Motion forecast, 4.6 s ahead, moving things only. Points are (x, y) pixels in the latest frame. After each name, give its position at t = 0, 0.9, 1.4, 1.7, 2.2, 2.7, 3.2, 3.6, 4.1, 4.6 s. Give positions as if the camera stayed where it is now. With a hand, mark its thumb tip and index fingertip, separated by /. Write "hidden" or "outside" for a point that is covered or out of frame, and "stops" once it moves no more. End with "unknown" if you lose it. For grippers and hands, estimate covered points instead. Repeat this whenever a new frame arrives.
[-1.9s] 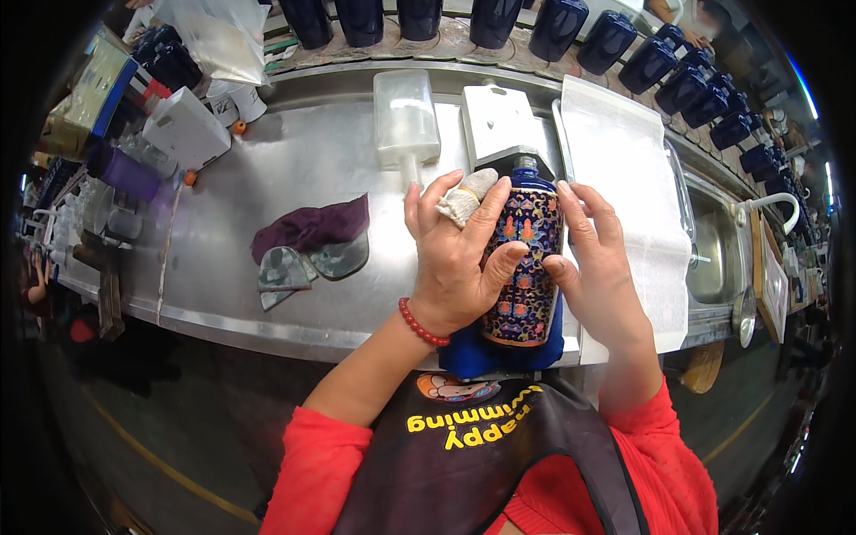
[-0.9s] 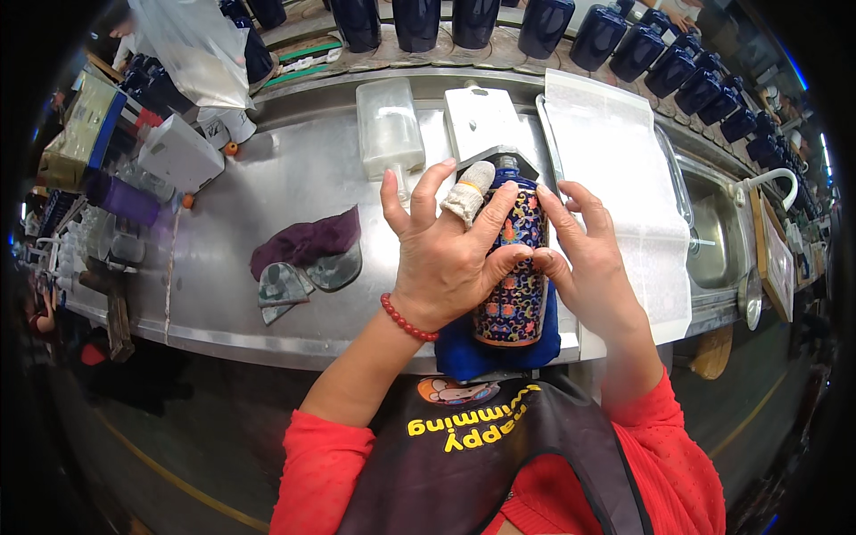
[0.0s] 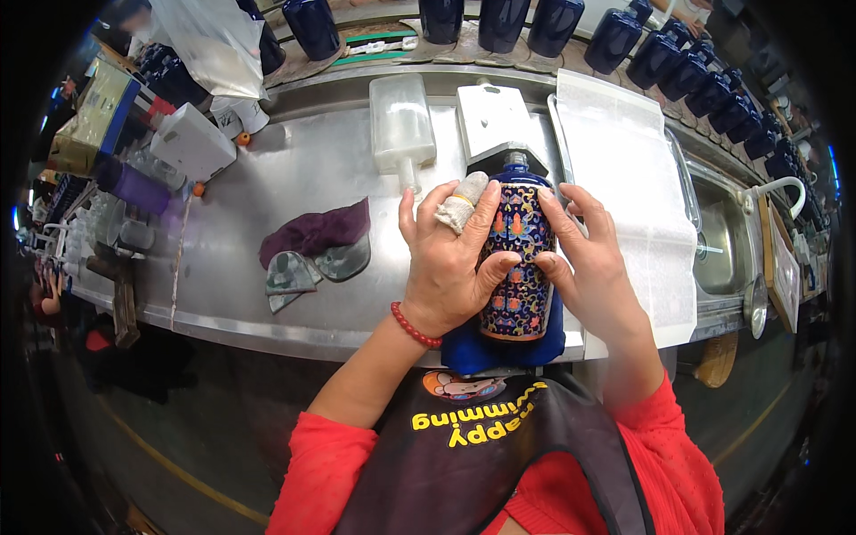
black scraper: hidden hidden hidden hidden hidden hidden hidden hidden (539, 269) (546, 245)
left hand: (525, 262)/(494, 186) (517, 348)/(491, 250) (512, 326)/(508, 251) (521, 319)/(511, 245) (524, 318)/(509, 245) (522, 328)/(505, 243) unknown
right hand: (535, 258)/(545, 196) (531, 291)/(528, 229) (536, 308)/(542, 244) (529, 322)/(539, 243) (522, 324)/(534, 242) (523, 318)/(533, 241) (522, 316)/(532, 242) (530, 302)/(535, 238) (549, 268)/(550, 245) (519, 260)/(530, 249)

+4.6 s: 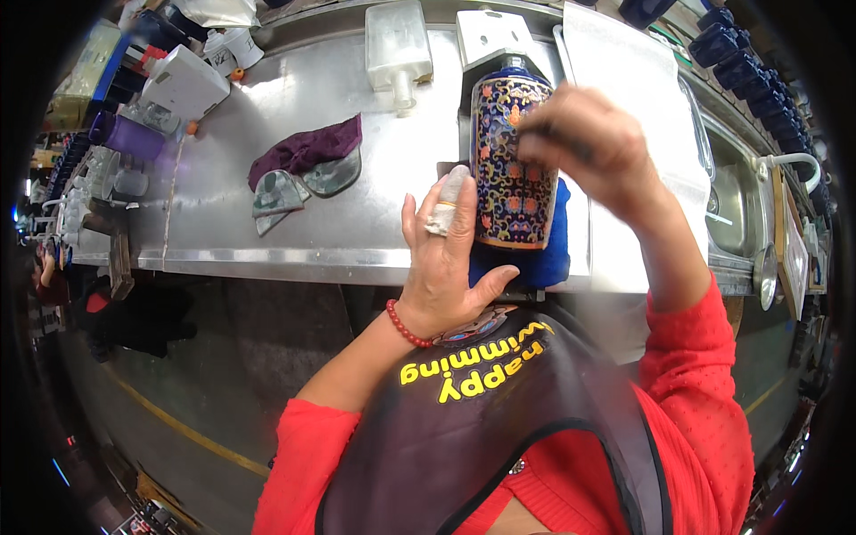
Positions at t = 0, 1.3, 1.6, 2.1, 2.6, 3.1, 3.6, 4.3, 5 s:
black scraper: (546, 136) (479, 241) (482, 236) (588, 151) (590, 147) (587, 145) (585, 117) hidden hidden
left hand: (513, 274)/(469, 179) (513, 251)/(467, 168) (517, 256)/(466, 169) (539, 211)/(524, 124) (493, 136)/(525, 106) (496, 157)/(519, 114) (523, 156)/(513, 94) (523, 173)/(501, 99) (524, 175)/(504, 99)
right hand: (516, 153)/(527, 138) (515, 204)/(530, 197) (511, 217)/(496, 202) (587, 149)/(583, 145) (586, 139)/(582, 138) (583, 134)/(579, 133) (582, 129)/(579, 90) (560, 155)/(534, 101) (561, 158)/(526, 99)

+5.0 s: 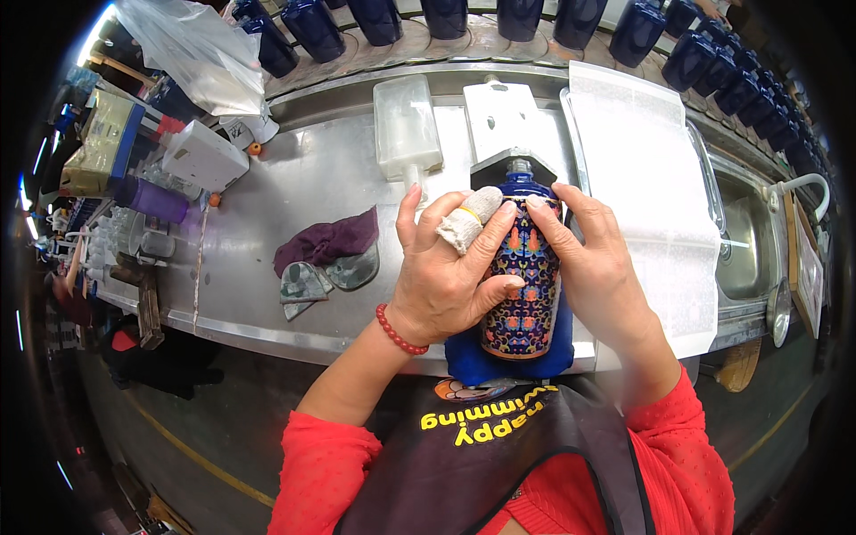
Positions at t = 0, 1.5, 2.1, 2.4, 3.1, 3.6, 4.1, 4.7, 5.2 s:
left hand: (527, 287)/(509, 207) (532, 275)/(513, 200) (526, 300)/(502, 208) (524, 318)/(502, 224) (532, 337)/(507, 239) (537, 328)/(506, 231) (532, 336)/(506, 240) (521, 364)/(509, 275) (517, 370)/(512, 292)
right hand: (567, 253)/(531, 205) (566, 253)/(536, 203) (574, 264)/(540, 213) (574, 273)/(540, 226) (571, 281)/(539, 239) (574, 275)/(541, 228) (573, 285)/(537, 239) (570, 309)/(535, 269) (570, 322)/(534, 284)

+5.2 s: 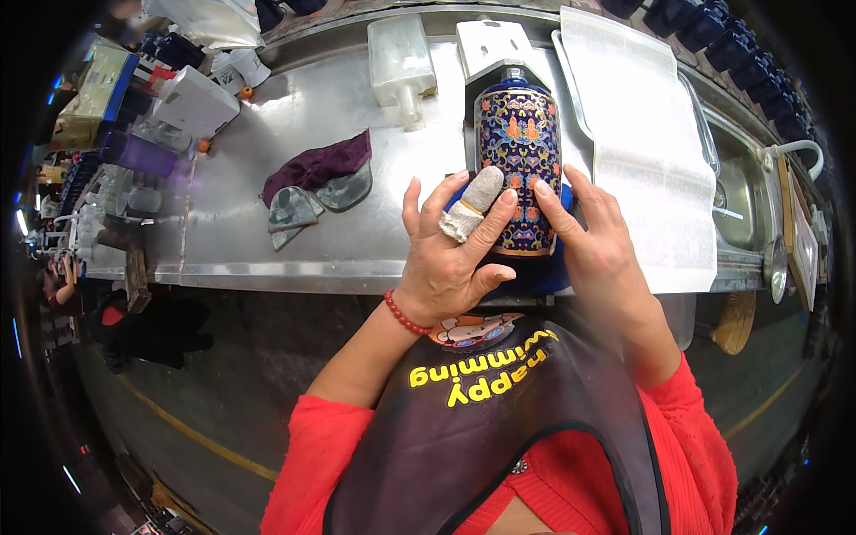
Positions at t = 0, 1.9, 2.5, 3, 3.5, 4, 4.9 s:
left hand: (521, 277)/(512, 197) (494, 237)/(511, 208) (518, 263)/(504, 190) (520, 264)/(509, 191) (518, 264)/(511, 190) (518, 263)/(502, 183) (520, 276)/(510, 195)

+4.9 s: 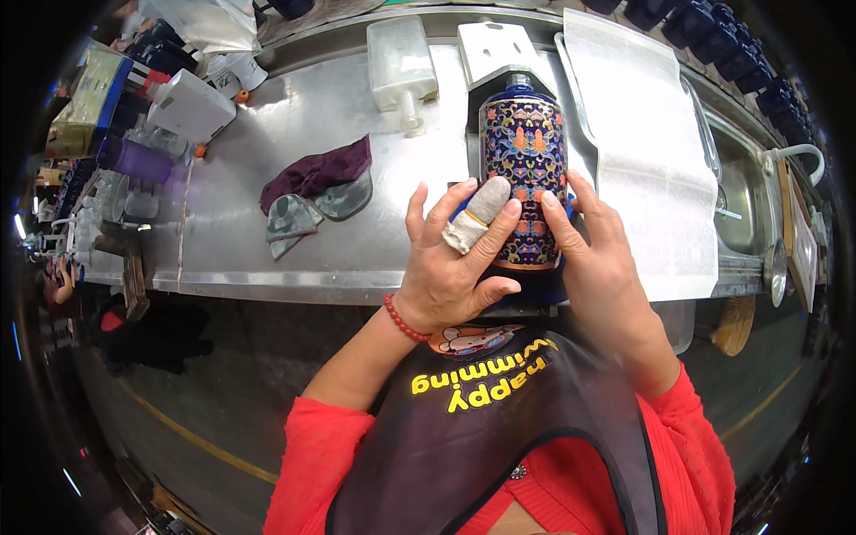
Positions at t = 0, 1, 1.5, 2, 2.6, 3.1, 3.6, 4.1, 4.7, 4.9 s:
black scraper: hidden (534, 178) (592, 231) (600, 224) (595, 216) (592, 205) (604, 236) (553, 168) (561, 245) (527, 272)
left hand: (525, 289)/(514, 205) (518, 328)/(519, 269) (529, 315)/(537, 251) (572, 296)/(557, 207) (560, 266)/(527, 186) (545, 262)/(512, 181) (554, 260)/(549, 173) (521, 268)/(496, 189) (522, 276)/(479, 190) (521, 273)/(481, 185)
right hand: (571, 249)/(540, 196) (536, 217)/(532, 195) (580, 242)/(581, 224) (599, 221)/(598, 212) (594, 211)/(594, 202) (586, 197)/(588, 183) (591, 243)/(594, 224) (554, 189)/(552, 171) (554, 252)/(550, 241) (551, 265)/(547, 255)

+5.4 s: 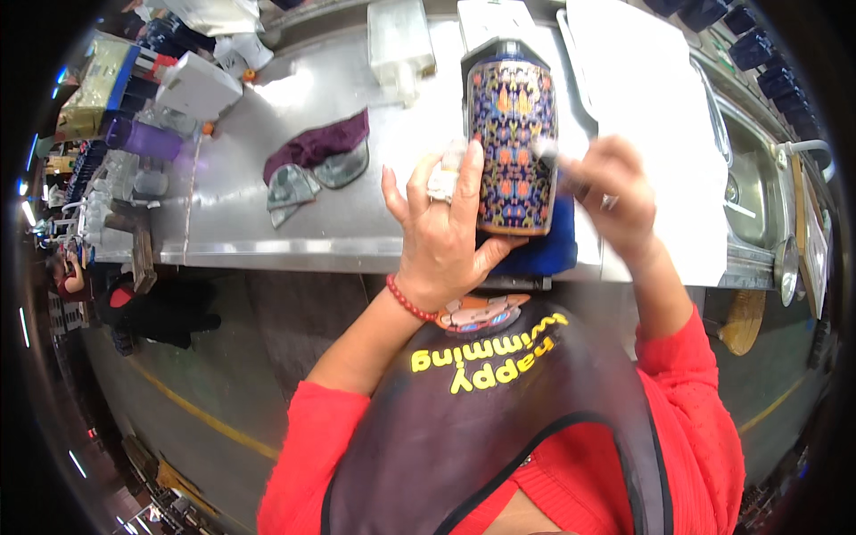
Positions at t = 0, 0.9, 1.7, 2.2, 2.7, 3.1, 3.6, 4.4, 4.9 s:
black scraper: (562, 166) (522, 119) (575, 52) (602, 100) (600, 100) (598, 102) (599, 101) (603, 102) (593, 107)
left hand: (523, 242)/(472, 148) (518, 240)/(464, 155) (516, 250)/(476, 139) (514, 153)/(503, 81) (509, 133)/(493, 72) (508, 143)/(491, 81) (495, 130)/(478, 78) (544, 267)/(552, 174) (514, 191)/(491, 88)
right hand: (571, 199)/(567, 177) (539, 122)/(526, 113) (564, 54)/(565, 47) (595, 93)/(590, 91) (592, 94)/(589, 89) (590, 95)/(588, 90) (591, 94)/(588, 90) (593, 96)/(589, 90) (590, 101)/(587, 96)

